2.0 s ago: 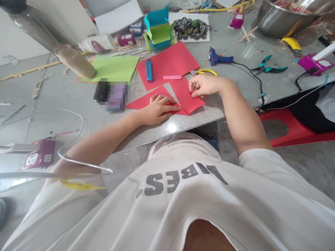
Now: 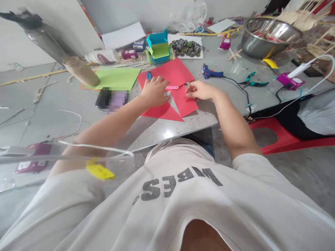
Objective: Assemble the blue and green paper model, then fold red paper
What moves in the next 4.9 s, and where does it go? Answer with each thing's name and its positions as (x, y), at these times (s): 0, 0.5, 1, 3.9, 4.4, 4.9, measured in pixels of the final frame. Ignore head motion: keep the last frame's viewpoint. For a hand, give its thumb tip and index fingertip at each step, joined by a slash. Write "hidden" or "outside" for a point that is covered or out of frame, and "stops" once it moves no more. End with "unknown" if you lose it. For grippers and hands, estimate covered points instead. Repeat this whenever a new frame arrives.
creased red paper square: (162, 112) (162, 112) (162, 112) (162, 103) (159, 97) (160, 92)
red paper offcut strip: (184, 102) (192, 84) (180, 94) hidden hidden hidden
red-topped stack of paper sheets: (169, 75) (168, 73) (163, 66) (155, 70) stops
left hand: (168, 97)/(169, 85) (168, 91)/(169, 81) (164, 72)/(163, 79) unknown
right hand: (183, 100)/(186, 95) (188, 85)/(187, 76) (183, 89)/(182, 85) (179, 95)/(180, 100) (178, 95)/(181, 100) (161, 108)/(166, 108)

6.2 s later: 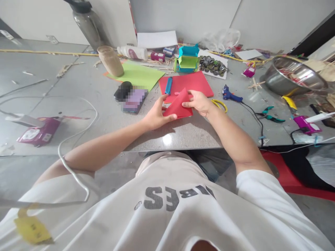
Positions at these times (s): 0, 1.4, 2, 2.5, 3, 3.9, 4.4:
creased red paper square: (179, 106) (176, 93) (183, 92) (176, 89) (171, 82) (171, 85) (168, 85)
left hand: (175, 116)/(169, 97) (152, 99)/(155, 93) (167, 115)/(175, 106) (163, 101)/(159, 94) (159, 90)/(154, 97) (157, 91)/(151, 93) (155, 90)/(147, 94)
right hand: (177, 106)/(179, 94) (187, 95)/(186, 91) (189, 93)/(189, 94) (191, 93)/(192, 94) (192, 88)/(197, 95) (188, 91)/(186, 91) (183, 88)/(187, 91)

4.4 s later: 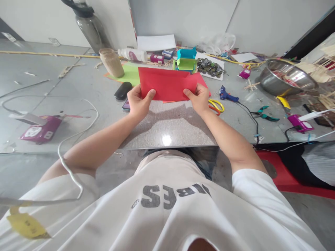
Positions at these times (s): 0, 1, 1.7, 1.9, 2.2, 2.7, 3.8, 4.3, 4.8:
creased red paper square: (167, 84) (168, 87) (165, 89) (166, 89) (166, 90) (167, 92) (166, 112) (170, 121) (170, 128)
left hand: (154, 89)/(147, 93) (154, 89)/(144, 80) (150, 86)/(146, 86) (150, 86)/(146, 87) (151, 87)/(148, 86) (154, 89)/(149, 90) (162, 111)/(162, 102) (173, 118)/(171, 120) (174, 115)/(173, 116)
right hand: (181, 88)/(185, 91) (184, 84)/(192, 90) (177, 101)/(183, 101) (184, 101)/(184, 99) (178, 105)/(177, 103) unknown

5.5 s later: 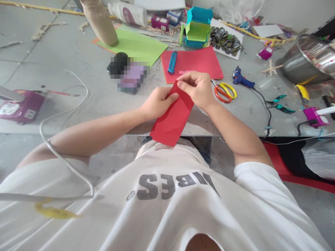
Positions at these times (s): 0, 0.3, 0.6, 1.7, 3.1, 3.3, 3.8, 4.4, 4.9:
creased red paper square: (173, 115) (173, 115) (178, 110) (180, 96) (177, 107) stops
left hand: (179, 96)/(171, 103) (179, 97)/(172, 103) (180, 106)/(177, 101) (179, 92)/(175, 87) (173, 79)/(172, 85) (172, 79)/(170, 87) (170, 75)/(168, 88) (167, 73)/(165, 88) (166, 71)/(162, 88)
right hand: (169, 83)/(178, 83) (170, 83)/(178, 88) (177, 78)/(186, 81) (179, 72)/(185, 76) (173, 77)/(188, 88) (173, 79)/(187, 88) (172, 79)/(183, 87) (181, 66)/(185, 83) (182, 67)/(189, 81)

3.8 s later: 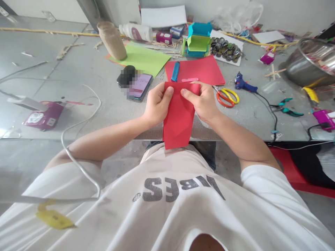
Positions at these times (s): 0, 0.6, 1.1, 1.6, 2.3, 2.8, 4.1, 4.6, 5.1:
creased red paper square: (180, 114) (179, 114) (179, 114) (179, 114) (178, 114) (178, 114) (176, 110) (178, 102) (180, 96)
left hand: (173, 85)/(171, 96) (170, 83)/(169, 96) (169, 82)/(166, 96) (169, 82)/(167, 96) (172, 83)/(169, 94) (169, 80)/(165, 96) (166, 78)/(163, 92) (174, 88)/(173, 90) (176, 89)/(174, 92)
right hand: (175, 88)/(186, 94) (183, 76)/(187, 90) (184, 77)/(191, 88) (184, 79)/(192, 88) (184, 79)/(192, 88) (183, 79)/(192, 88) (181, 80)/(189, 94) (184, 75)/(192, 89) (182, 77)/(193, 89)

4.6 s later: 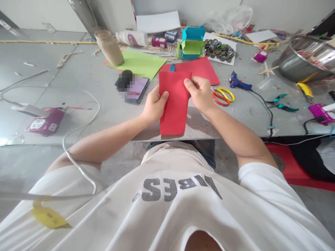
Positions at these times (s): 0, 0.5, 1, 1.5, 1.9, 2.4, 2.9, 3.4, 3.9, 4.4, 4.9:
creased red paper square: (174, 102) (176, 97) (174, 95) (171, 91) (169, 87) (165, 82) (168, 77) (166, 78) (160, 74) (155, 71) (146, 61)
left hand: (169, 89)/(169, 91) (171, 90)/(170, 93) (168, 88)/(166, 92) (163, 87)/(163, 89) (160, 83)/(159, 85) (156, 80)/(156, 80) (162, 83)/(162, 84) (159, 81)/(157, 85) (153, 76)/(152, 81) (150, 74)/(148, 78) (141, 66)/(138, 69)
right hand: (177, 77)/(187, 90) (176, 78)/(188, 89) (183, 71)/(189, 89) (177, 79)/(187, 93) (173, 83)/(185, 95) (172, 84)/(182, 97) (174, 82)/(185, 94) (167, 92)/(177, 100) (170, 94)/(177, 103) (169, 95)/(178, 105) (168, 110)/(173, 112)

